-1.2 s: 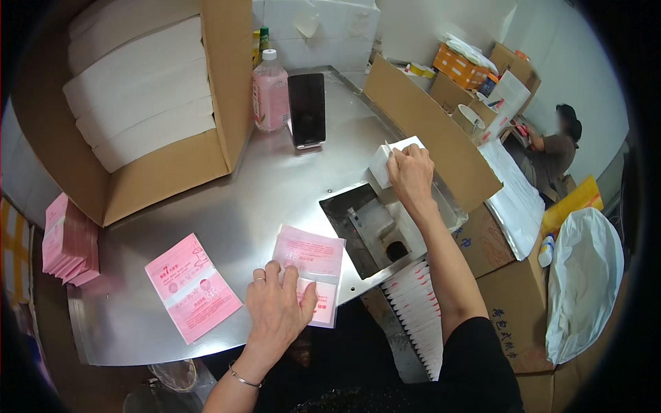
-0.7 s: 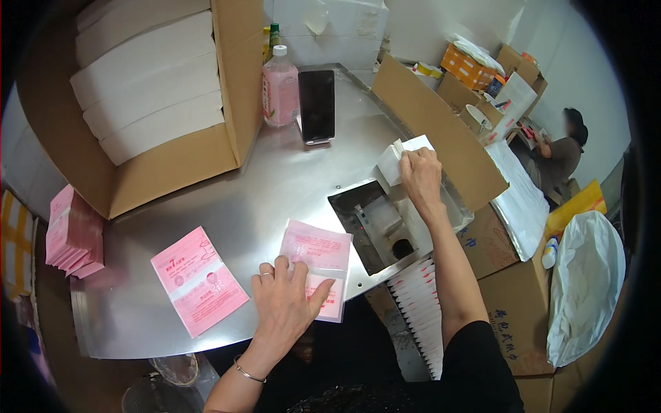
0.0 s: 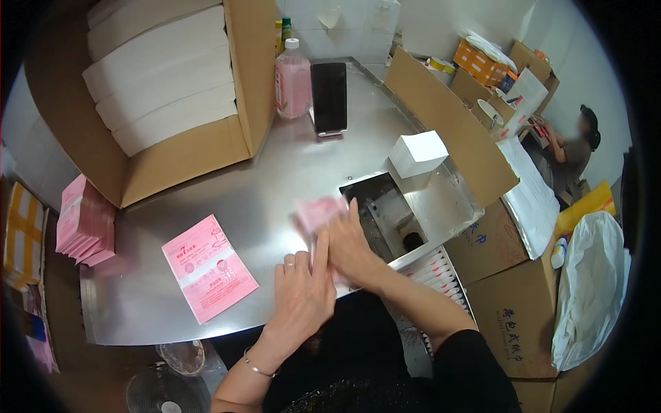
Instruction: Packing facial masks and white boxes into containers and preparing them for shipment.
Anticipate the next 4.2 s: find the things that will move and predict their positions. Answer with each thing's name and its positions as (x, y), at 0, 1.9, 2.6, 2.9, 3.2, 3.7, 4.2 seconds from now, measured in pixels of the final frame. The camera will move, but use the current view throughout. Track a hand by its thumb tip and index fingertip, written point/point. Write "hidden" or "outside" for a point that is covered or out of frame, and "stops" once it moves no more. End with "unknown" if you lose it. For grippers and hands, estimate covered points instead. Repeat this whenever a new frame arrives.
pink plastic pouch: hidden (324, 245) (344, 263) (340, 263) (340, 262) (331, 239) (393, 224)
left hand: (327, 283)/(327, 242) (333, 281)/(326, 240) (335, 283)/(329, 262) (336, 281)/(330, 264) (334, 280)/(326, 264) (331, 284)/(332, 241) (206, 295)/(200, 281)
right hand: (324, 245)/(320, 231) (332, 266)/(333, 258) (432, 187)/(435, 177) (432, 184)/(433, 181) (436, 186)/(436, 175) (330, 248)/(329, 232) (422, 187)/(426, 189)

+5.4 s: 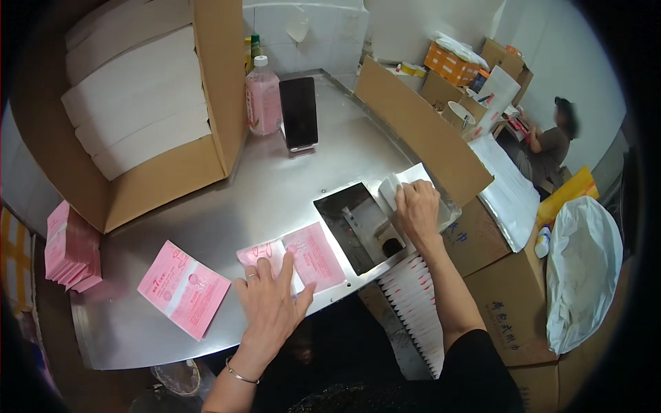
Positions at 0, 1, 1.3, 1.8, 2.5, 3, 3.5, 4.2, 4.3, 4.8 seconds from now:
pink plastic pouch: (291, 261) (353, 229) (369, 233) (369, 233) hidden hidden hidden hidden hidden hidden
pink plastic pouch: (184, 288) (184, 288) (172, 277) (301, 257) (286, 273) (297, 267) (351, 238) (382, 248) hidden hidden
pink plastic pouch: hidden hidden hidden (182, 286) (182, 286) (182, 286) (182, 286) (304, 264) (306, 265) (303, 259)
folded white tissues: hidden (410, 182) (405, 183) (305, 292) hidden hidden hidden hidden hidden hidden
folded white tissues: hidden hidden hidden (404, 184) (402, 184) (304, 291) hidden hidden hidden hidden
folded white tissues: hidden hidden hidden hidden hidden hidden (405, 188) (404, 185) (403, 184) (299, 298)
left hand: (305, 287)/(284, 260) (214, 308)/(202, 285) (191, 312)/(186, 296) (300, 302)/(285, 264) (309, 288)/(283, 265) (300, 303)/(289, 266) (202, 315)/(194, 298) (307, 294)/(313, 276) (306, 295)/(312, 277) (301, 304)/(286, 268)
right hand: (400, 190)/(405, 186) (360, 233)/(362, 231) (396, 190)/(401, 187) (317, 294)/(304, 280) (398, 190)/(401, 193) (312, 304)/(299, 289) (364, 227)/(363, 218) (399, 190)/(400, 185) (402, 189)/(402, 187) (318, 296)/(307, 287)

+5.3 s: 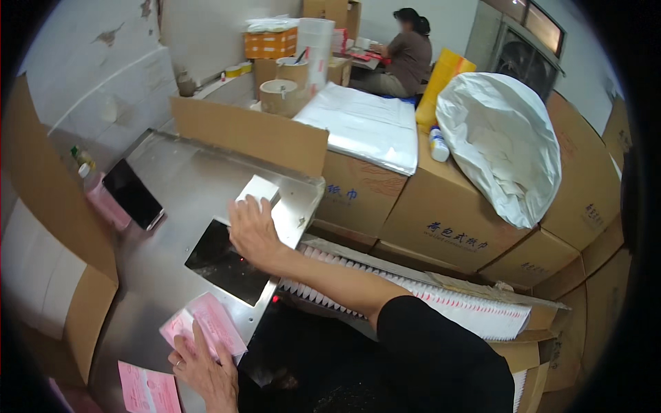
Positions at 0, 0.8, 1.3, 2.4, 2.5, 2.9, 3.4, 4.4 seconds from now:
pink plastic pouch: (205, 328) (194, 332) (228, 269) hidden hidden hidden hidden hidden
pink plastic pouch: (148, 390) (148, 390) (148, 390) (213, 326) (210, 320) (207, 328) (208, 324) hidden
folded white tissues: (257, 194) (209, 353) hidden hidden hidden hidden hidden hidden
folded white tissues: hidden (252, 203) (252, 203) (207, 274) (226, 351) (194, 331) hidden hidden
folded white tissues: hidden hidden hidden (232, 216) (232, 216) (232, 216) (247, 208) hidden
left hand: (224, 348)/(194, 329) (232, 355)/(201, 332) (212, 378)/(199, 364) (236, 347)/(213, 332) (236, 353)/(199, 334) (231, 346)/(200, 329) (228, 338)/(204, 330) (161, 373)/(141, 355)
right hand: (231, 232)/(230, 219) (242, 351)/(221, 345) (241, 261)/(250, 262) (240, 290)/(222, 282) (240, 345)/(221, 339) (233, 261)/(230, 256) (265, 207)/(261, 198) (180, 276)/(172, 269)

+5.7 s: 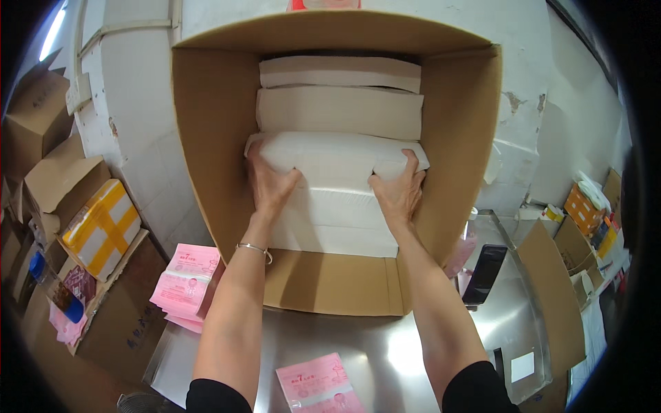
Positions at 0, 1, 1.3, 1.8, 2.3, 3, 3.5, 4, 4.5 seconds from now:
folded white tissues: (523, 367) (523, 367) (523, 367) (523, 367) (523, 367) (523, 367) (547, 331) (542, 385) (572, 369)
stack of white tissues: (407, 160) (488, 330) (488, 320) (538, 316) (538, 316) (538, 316) (538, 316) (543, 366) (538, 358)
stack of white tissues: (362, 160) (457, 332) (463, 334) (461, 325) (517, 314) (517, 314) (517, 314) (531, 351) (538, 336)
stack of white tissues: (315, 158) (420, 337) (419, 334) (425, 329) (453, 329) (483, 315) (483, 315) (519, 334) (530, 317)
stack of white tissues: (268, 156) (388, 345) (385, 341) (395, 338) (401, 338) (396, 354) (458, 317) (513, 313) (528, 296)
left hand: (296, 169)/(261, 138) (379, 345)/(362, 306) (372, 345)/(354, 302) (384, 342)/(360, 302) (400, 333)/(359, 303) (390, 366)/(371, 320) (455, 313)/(446, 310) (506, 307)/(499, 304) (468, 370)/(469, 357)
right hand: (375, 178)/(406, 150) (471, 348)/(488, 325) (479, 341)/(496, 323) (442, 348)/(460, 324) (458, 350)/(472, 324) (474, 354)/(492, 333) (541, 336)/(539, 333) (533, 388)/(527, 388) (558, 384)/(566, 374)

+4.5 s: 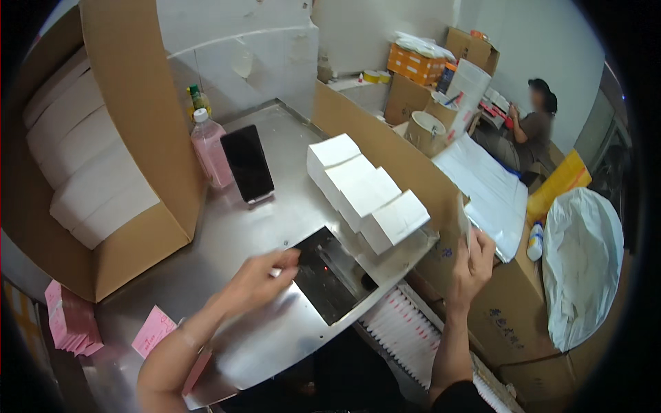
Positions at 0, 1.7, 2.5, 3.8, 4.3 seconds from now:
pink plastic pouch: (163, 342) (283, 332) (277, 326) (318, 268) (351, 271)
folded white tissues: (464, 220) (288, 320) (265, 324) hidden hidden
left hand: (295, 270)/(295, 254) (288, 353)/(276, 330) (294, 340)/(268, 323) (247, 367)/(239, 351) (162, 358)/(159, 354)
right hand: (454, 242)/(457, 227) (324, 326)/(313, 313) (391, 222)/(396, 218) (327, 272)/(330, 272) (390, 224)/(394, 219)

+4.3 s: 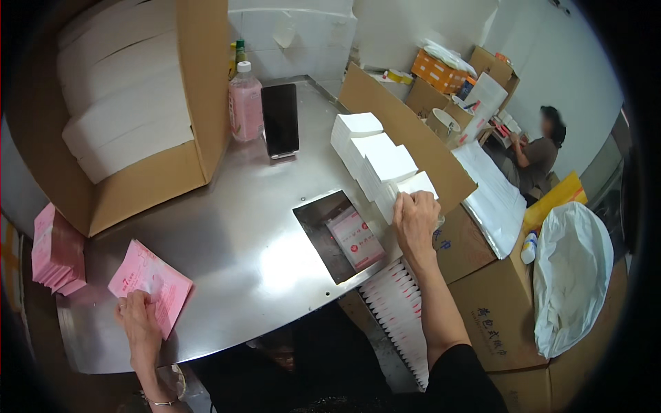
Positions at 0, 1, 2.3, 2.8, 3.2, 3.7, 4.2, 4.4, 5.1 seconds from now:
pink plastic pouch: (148, 284) (278, 273) (304, 241) (359, 244) (359, 244) hidden hidden hidden hidden
pink plastic pouch: hidden (148, 289) (148, 289) (151, 281) (173, 284) (287, 282) (266, 280) (265, 279) (291, 287)
folded white tissues: (412, 188) (265, 262) hidden hidden hidden hidden hidden hidden hidden
folded white tissues: hidden hidden (406, 196) (404, 190) (390, 183) (365, 198) (266, 280) (259, 278) hidden
folded white tissues: hidden hidden hidden hidden hidden (409, 194) (409, 194) (406, 187) (300, 270)
left hand: (148, 305)/(146, 301) (271, 299)/(265, 272) (262, 318)/(260, 289) (156, 299)/(141, 291) (152, 344)/(150, 337) (276, 312)/(281, 296) (284, 303)/(266, 268) (281, 303)/(261, 274) (282, 314)/(277, 284)
right hand: (398, 198)/(402, 194) (372, 224)/(376, 209) (302, 246)/(298, 235) (384, 207)/(391, 202) (384, 204)/(388, 205) (363, 227)/(357, 209) (294, 283)/(289, 274) (384, 207)/(389, 199) (324, 285)/(316, 268)

